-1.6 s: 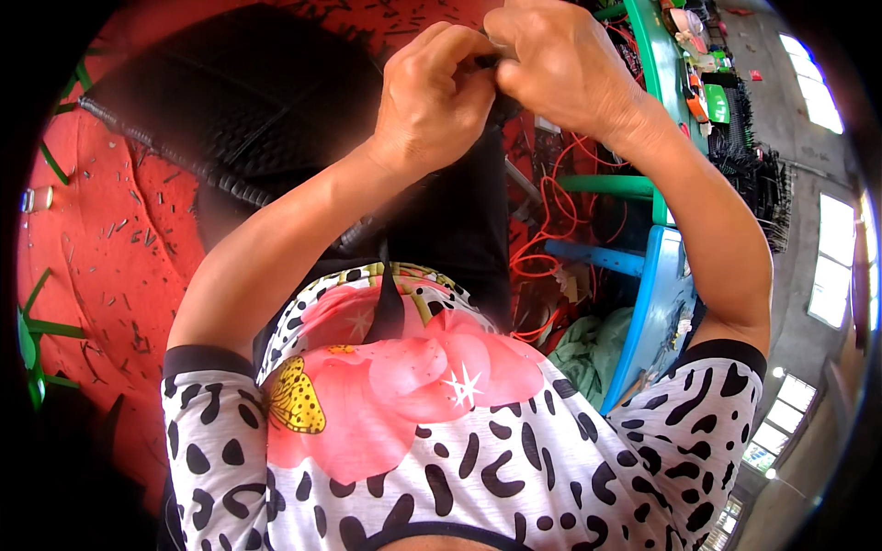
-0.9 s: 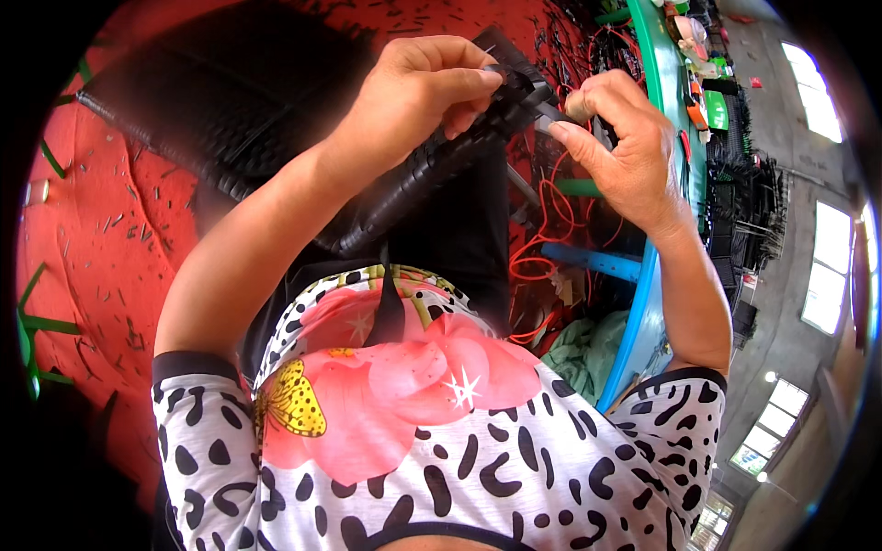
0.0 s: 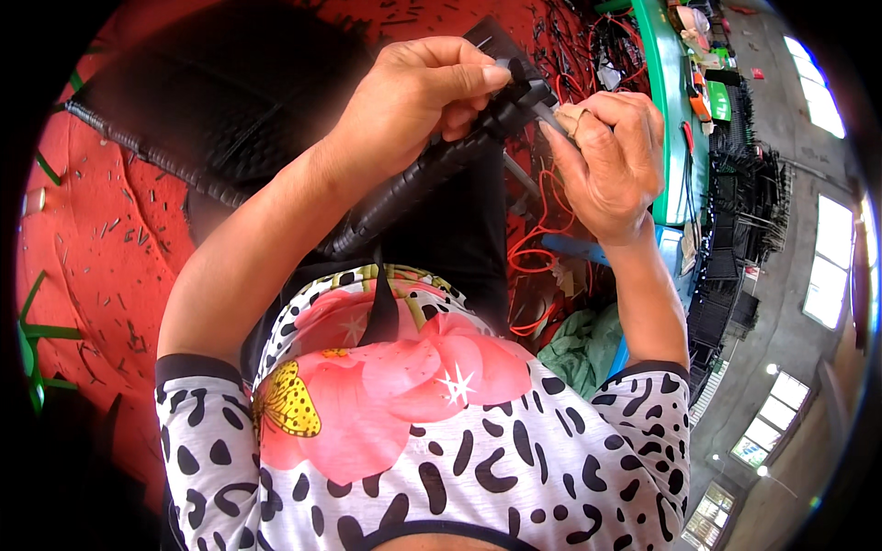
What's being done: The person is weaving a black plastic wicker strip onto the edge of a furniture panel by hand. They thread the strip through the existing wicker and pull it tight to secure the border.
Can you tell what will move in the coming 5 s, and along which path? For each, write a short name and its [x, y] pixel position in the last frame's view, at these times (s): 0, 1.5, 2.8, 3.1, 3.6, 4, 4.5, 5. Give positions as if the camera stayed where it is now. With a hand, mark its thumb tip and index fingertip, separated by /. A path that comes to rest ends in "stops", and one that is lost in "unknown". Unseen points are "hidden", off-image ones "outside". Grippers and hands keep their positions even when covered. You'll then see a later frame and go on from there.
black woven wicker furniture panel: [296, 121] [289, 121] [321, 128] [309, 132] [272, 94] stops
black plastic wicker strip: [547, 117] [552, 123] [576, 202] [565, 195] [496, 107] [488, 100] [488, 97] [495, 111]
left hand: [497, 69]/[502, 78] [503, 143]/[535, 110] [527, 222]/[553, 181] [529, 197]/[532, 163] [455, 79]/[468, 66] [444, 71]/[443, 76] [457, 76]/[460, 85] [457, 102]/[463, 112]
right hand: [544, 119]/[565, 114] [547, 145]/[562, 142] [564, 221]/[594, 220] [554, 198]/[581, 205] [498, 120]/[515, 122] [491, 108]/[509, 105] [498, 113]/[511, 114] [499, 123]/[517, 127]

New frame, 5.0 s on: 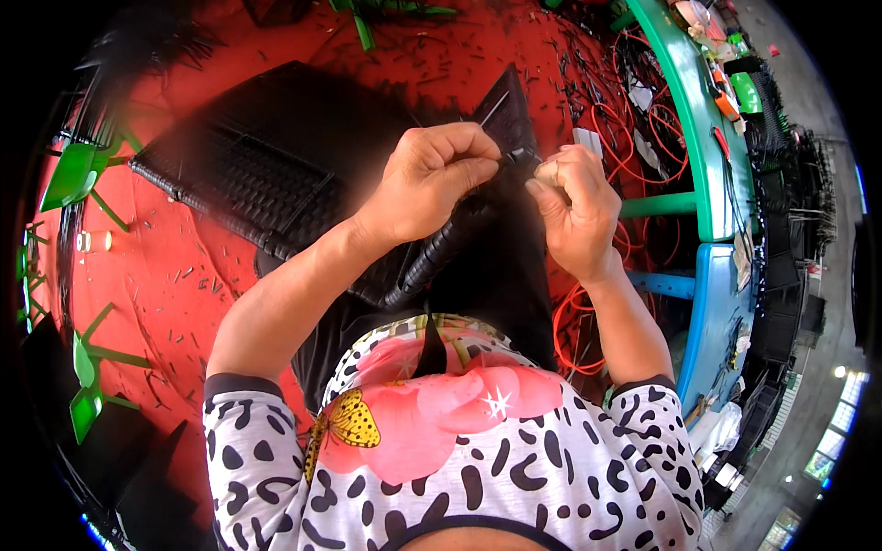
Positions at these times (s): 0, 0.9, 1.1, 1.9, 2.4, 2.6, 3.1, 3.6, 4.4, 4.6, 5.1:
black woven wicker furniture panel: [324, 174] [327, 180] [330, 180] [327, 178] [327, 178] [328, 178] [322, 182] [324, 186] [336, 191] stops
black plastic wicker strip: [521, 164] [519, 168] [515, 169] [520, 168] [521, 173] [533, 187] [547, 188] [542, 193] [538, 188] [541, 188] [533, 178]
left hand: [485, 162]/[492, 170] [487, 149]/[492, 137] [483, 147]/[488, 139] [495, 138]/[482, 139] [493, 129]/[499, 120] [502, 133]/[509, 119] [495, 176]/[505, 164] [508, 202]/[521, 164] [507, 207]/[515, 173] [505, 195]/[517, 168] [514, 180]/[514, 172]
right hand: [527, 174]/[543, 175] [522, 187]/[538, 189] [518, 186]/[533, 187] [517, 188]/[532, 189] [521, 192]/[537, 194] [537, 202]/[552, 206] [555, 213]/[569, 208] [532, 211]/[550, 216] [520, 208]/[542, 209] stops

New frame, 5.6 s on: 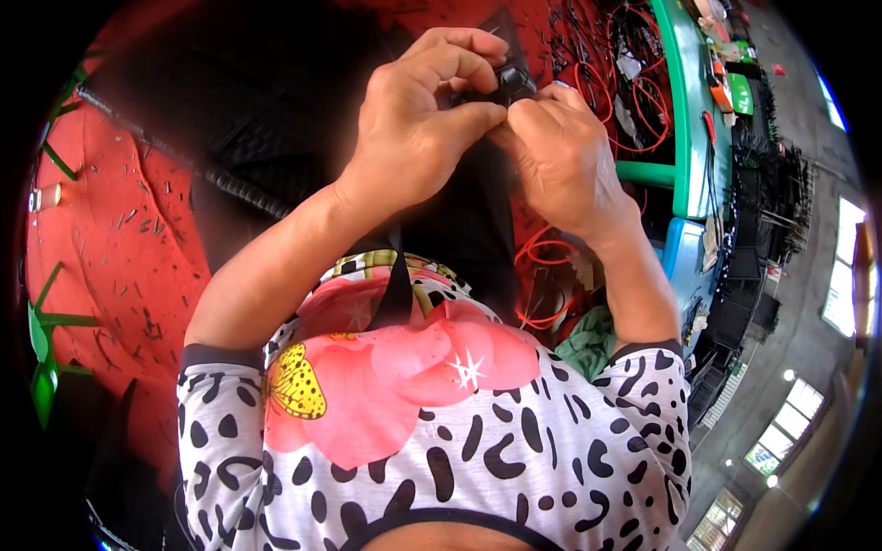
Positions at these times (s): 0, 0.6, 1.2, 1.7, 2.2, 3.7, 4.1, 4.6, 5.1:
black woven wicker furniture panel: [287, 105] [271, 88] [279, 53] [283, 56] [274, 70] [315, 107] [323, 112] [338, 117] [323, 112]
black plastic wicker strip: [507, 99] [455, 84] [453, 32] [457, 46] [461, 59] [551, 116] [566, 139] [577, 122] [553, 115]
left hand: [487, 107]/[489, 91] [453, 58]/[486, 31] [424, 13]/outside [432, 28]/outside [430, 41]/outside [520, 126]/[527, 92] [532, 143]/[539, 116] [542, 134]/[540, 130] [535, 105]/[524, 90]
right hand: [490, 130]/[519, 134] [451, 99]/[457, 101] [447, 50]/[453, 54] [454, 67]/[458, 67] [457, 78]/[464, 93] [541, 127]/[565, 151] [549, 157]/[565, 173] [558, 148]/[575, 161] [546, 121]/[549, 158]

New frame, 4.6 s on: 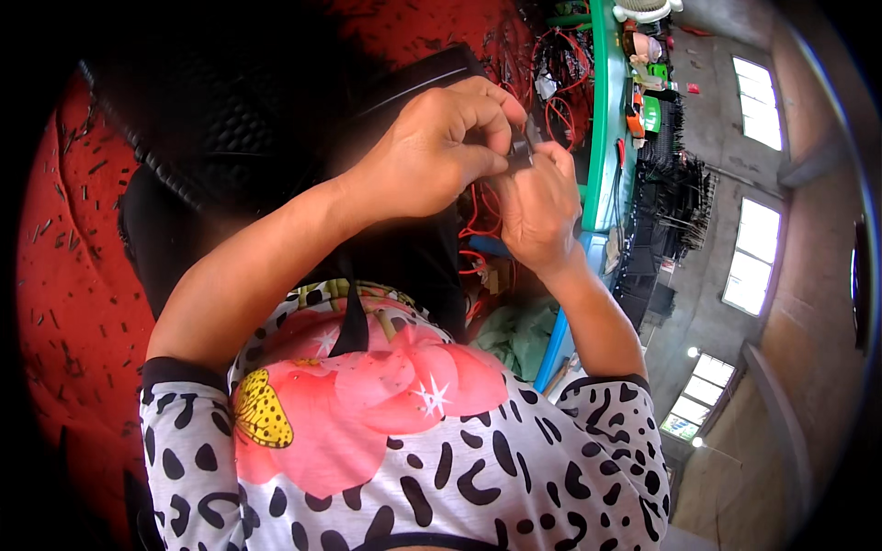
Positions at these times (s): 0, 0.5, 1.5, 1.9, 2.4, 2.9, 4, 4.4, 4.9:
black woven wicker furniture panel: [292, 121] [277, 114] [284, 113] [285, 105] [287, 107] [282, 93] [297, 129] [301, 144] [301, 151]
black plastic wicker strip: [520, 152] [504, 145] [493, 158] [466, 194] [473, 160] [481, 123] [532, 161] [531, 219] [548, 245]
left hand: [488, 160]/[490, 158] [487, 133]/[482, 120] [463, 136]/[513, 99] [462, 124]/[513, 84] [463, 119]/[516, 85] [454, 105]/[488, 52] [503, 169]/[499, 166] [508, 181]/[503, 175] [512, 212]/[515, 187]
right hand: [495, 171]/[510, 184] [499, 152]/[493, 183] [475, 170]/[485, 175] [464, 156]/[474, 160] [464, 146]/[472, 158] [478, 136]/[472, 172] [475, 192]/[487, 192] [524, 247]/[538, 263] [536, 278]/[534, 287]

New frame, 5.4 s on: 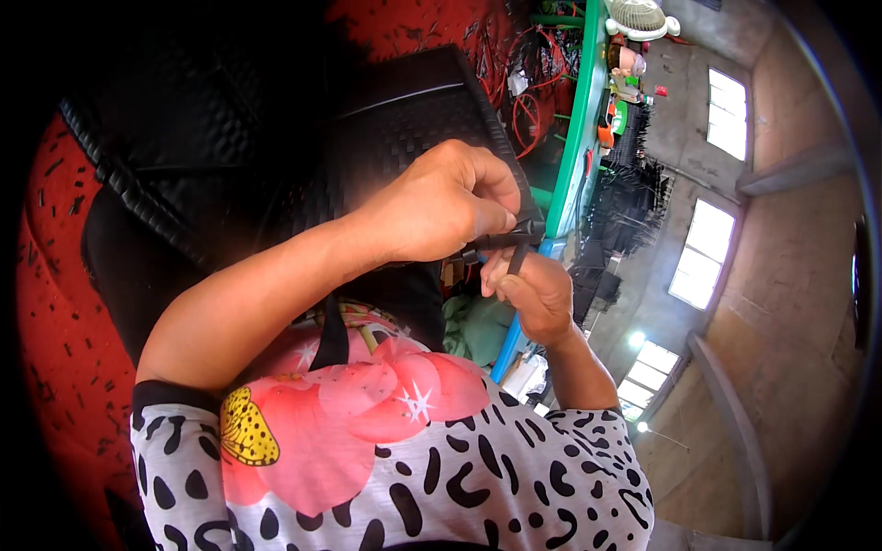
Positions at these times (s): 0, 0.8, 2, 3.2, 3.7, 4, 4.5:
black woven wicker furniture panel: [276, 143] [271, 135] [274, 129] [280, 127] [289, 140] [289, 135] [286, 128]
black plastic wicker strip: [518, 258] [524, 252] [499, 259] [515, 251] [520, 260] [517, 259] [504, 247]
left hand: [500, 220]/[502, 214] [504, 208]/[500, 205] [497, 209]/[494, 204] [508, 215]/[491, 204] [519, 213]/[504, 209] [516, 200]/[502, 202] [502, 206]/[492, 204]
right hand: [495, 279]/[487, 278] [506, 261]/[507, 259] [488, 251]/[487, 259] [541, 211]/[544, 176] [545, 241]/[550, 224] [522, 250]/[531, 243] [485, 253]/[499, 261]

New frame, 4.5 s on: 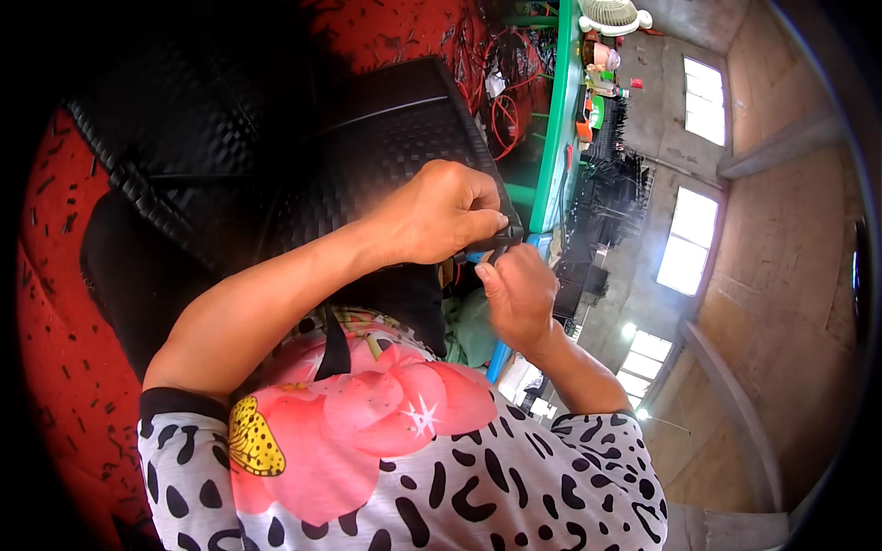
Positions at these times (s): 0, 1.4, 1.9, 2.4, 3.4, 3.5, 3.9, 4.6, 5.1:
black woven wicker furniture panel: [278, 152] [258, 124] [217, 82] [214, 63] [221, 104] [223, 103] [225, 90] [230, 62] [223, 59]
black plastic wicker strip: [496, 255] [465, 224] [397, 179] [350, 165] [414, 167] [425, 172] [448, 187] [443, 209] [455, 218]
left hand: [492, 217]/[482, 214] [450, 186]/[442, 189] [370, 123]/[373, 109] [309, 91]/[323, 79] [382, 152]/[393, 141] [395, 161]/[409, 152] [407, 186]/[433, 171] [413, 209]/[447, 163] [312, 212]/[303, 161]
right hand: [479, 261]/[493, 268] [443, 235]/[444, 233] [378, 203]/[390, 193] [333, 190]/[348, 172] [402, 163]/[411, 172] [413, 171]/[425, 177] [434, 188]/[443, 195] [432, 211]/[439, 207] [486, 206]/[500, 188]

